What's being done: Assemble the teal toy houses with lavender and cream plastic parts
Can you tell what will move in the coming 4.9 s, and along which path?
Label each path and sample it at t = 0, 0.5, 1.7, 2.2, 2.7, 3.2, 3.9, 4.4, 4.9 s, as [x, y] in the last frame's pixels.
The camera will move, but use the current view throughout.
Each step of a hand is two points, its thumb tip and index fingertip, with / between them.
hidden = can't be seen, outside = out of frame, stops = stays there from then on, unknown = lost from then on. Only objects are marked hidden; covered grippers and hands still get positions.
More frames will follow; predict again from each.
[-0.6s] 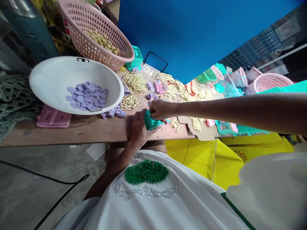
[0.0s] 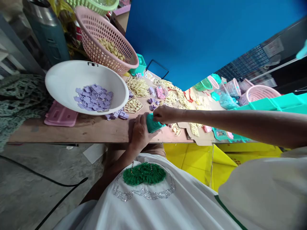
teal toy house: [153, 123] [154, 123] [153, 123] [151, 124] [154, 128] [163, 131] [154, 122] stops
left hand: [159, 129]/[149, 113] [158, 129]/[149, 114] [159, 129]/[149, 114] [158, 125]/[149, 115] [150, 123]/[147, 118] unknown
right hand: [155, 120]/[159, 124] [153, 121]/[161, 120] [156, 120]/[160, 123] [155, 120]/[158, 124] [152, 120]/[152, 121] [161, 130]/[165, 128] [154, 119]/[161, 122] stops

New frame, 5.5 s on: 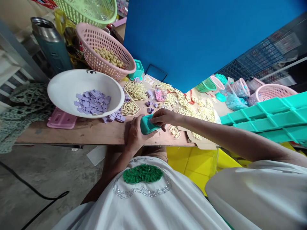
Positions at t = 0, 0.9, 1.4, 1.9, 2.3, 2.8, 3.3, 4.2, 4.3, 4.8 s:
teal toy house: [149, 125] [146, 125] [148, 125] [148, 126] [149, 126] [154, 123] [157, 123] [154, 124] [154, 124] [151, 124]
lavender plastic part: hidden hidden hidden hidden hidden [137, 123] [133, 127] [145, 121] [147, 120] hidden
left hand: [156, 130]/[145, 116] [156, 130]/[145, 116] [157, 131]/[145, 116] [157, 130]/[145, 116] [156, 131]/[144, 116] [145, 132]/[135, 114] [134, 125]/[136, 124] [151, 122]/[147, 119] [151, 122]/[148, 118] [152, 127]/[144, 113]
right hand: [147, 123]/[155, 124] [151, 121]/[151, 123] [151, 121]/[153, 125] [151, 122]/[153, 126] [146, 121]/[149, 123] [156, 115]/[153, 118] [166, 121]/[161, 122] [155, 121]/[154, 125] [155, 119]/[155, 123] [152, 118]/[157, 120]

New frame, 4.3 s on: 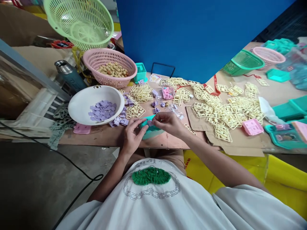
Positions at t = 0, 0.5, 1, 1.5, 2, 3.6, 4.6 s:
lavender plastic part: [143, 123] hidden hidden hidden hidden [146, 124] [150, 123]
left hand: [147, 125]/[146, 120] [151, 129]/[143, 116] [157, 133]/[146, 119] stops
right hand: [149, 122]/[153, 126] [147, 121]/[154, 123] [150, 122]/[153, 124] [150, 123]/[154, 125] [152, 122]/[154, 126] [155, 130]/[152, 115] [154, 136]/[154, 118]

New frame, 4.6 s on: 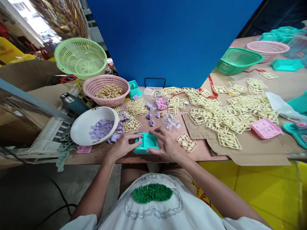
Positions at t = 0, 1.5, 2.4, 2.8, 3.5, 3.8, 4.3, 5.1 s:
lavender plastic part: [149, 105] [145, 111] [138, 127] [138, 136] [138, 138] hidden hidden [138, 139]
left hand: [141, 142]/[144, 137] [137, 123]/[136, 117] [134, 136]/[137, 130] [146, 147]/[138, 129] [146, 148]/[139, 130] stops
right hand: [147, 150]/[147, 132] [146, 110]/[144, 106] [140, 133]/[136, 121] [139, 138]/[133, 133] [139, 138]/[136, 138] [139, 136]/[139, 138] [138, 138]/[138, 140] [140, 141]/[135, 137]

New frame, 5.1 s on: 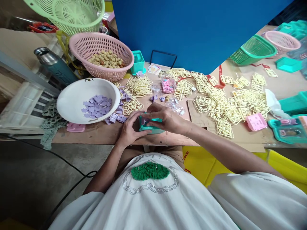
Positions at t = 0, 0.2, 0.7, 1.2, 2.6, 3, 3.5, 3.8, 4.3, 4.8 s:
teal toy house: [151, 124] [151, 124] [151, 123] [151, 123] [153, 123] [154, 124] [154, 124] [154, 126] stops
lavender plastic part: [143, 121] [144, 120] [145, 122] [145, 121] [150, 119] [151, 120] [151, 121] [151, 124] [150, 128] [152, 126]
left hand: [152, 131]/[146, 113] [152, 131]/[146, 112] [150, 132]/[141, 111] [145, 124]/[143, 110] [150, 129]/[144, 111] [149, 129]/[143, 112] [149, 129]/[144, 112] [151, 133]/[144, 113] [146, 129]/[142, 117] [153, 134]/[144, 116]
right hand: [147, 124]/[140, 119] [149, 123]/[141, 120] [147, 122]/[142, 121] [146, 122]/[142, 120] [152, 124]/[146, 115] [153, 125]/[146, 117] [154, 125]/[147, 117] [153, 131]/[149, 122] [153, 136]/[151, 124] [153, 131]/[152, 123]

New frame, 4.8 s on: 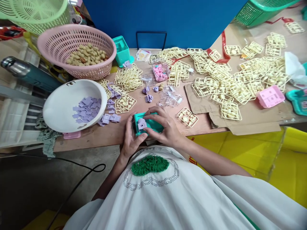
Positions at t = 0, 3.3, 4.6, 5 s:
teal toy house: [147, 125] [150, 130] stops
lavender plastic part: [142, 124] [147, 133] stops
left hand: [145, 132]/[135, 113] [151, 144]/[137, 119] [145, 134]/[140, 120] [144, 132]/[140, 120]
right hand: [144, 129]/[142, 121] [147, 140]/[145, 131] [151, 137]/[158, 107] [151, 136]/[148, 131]

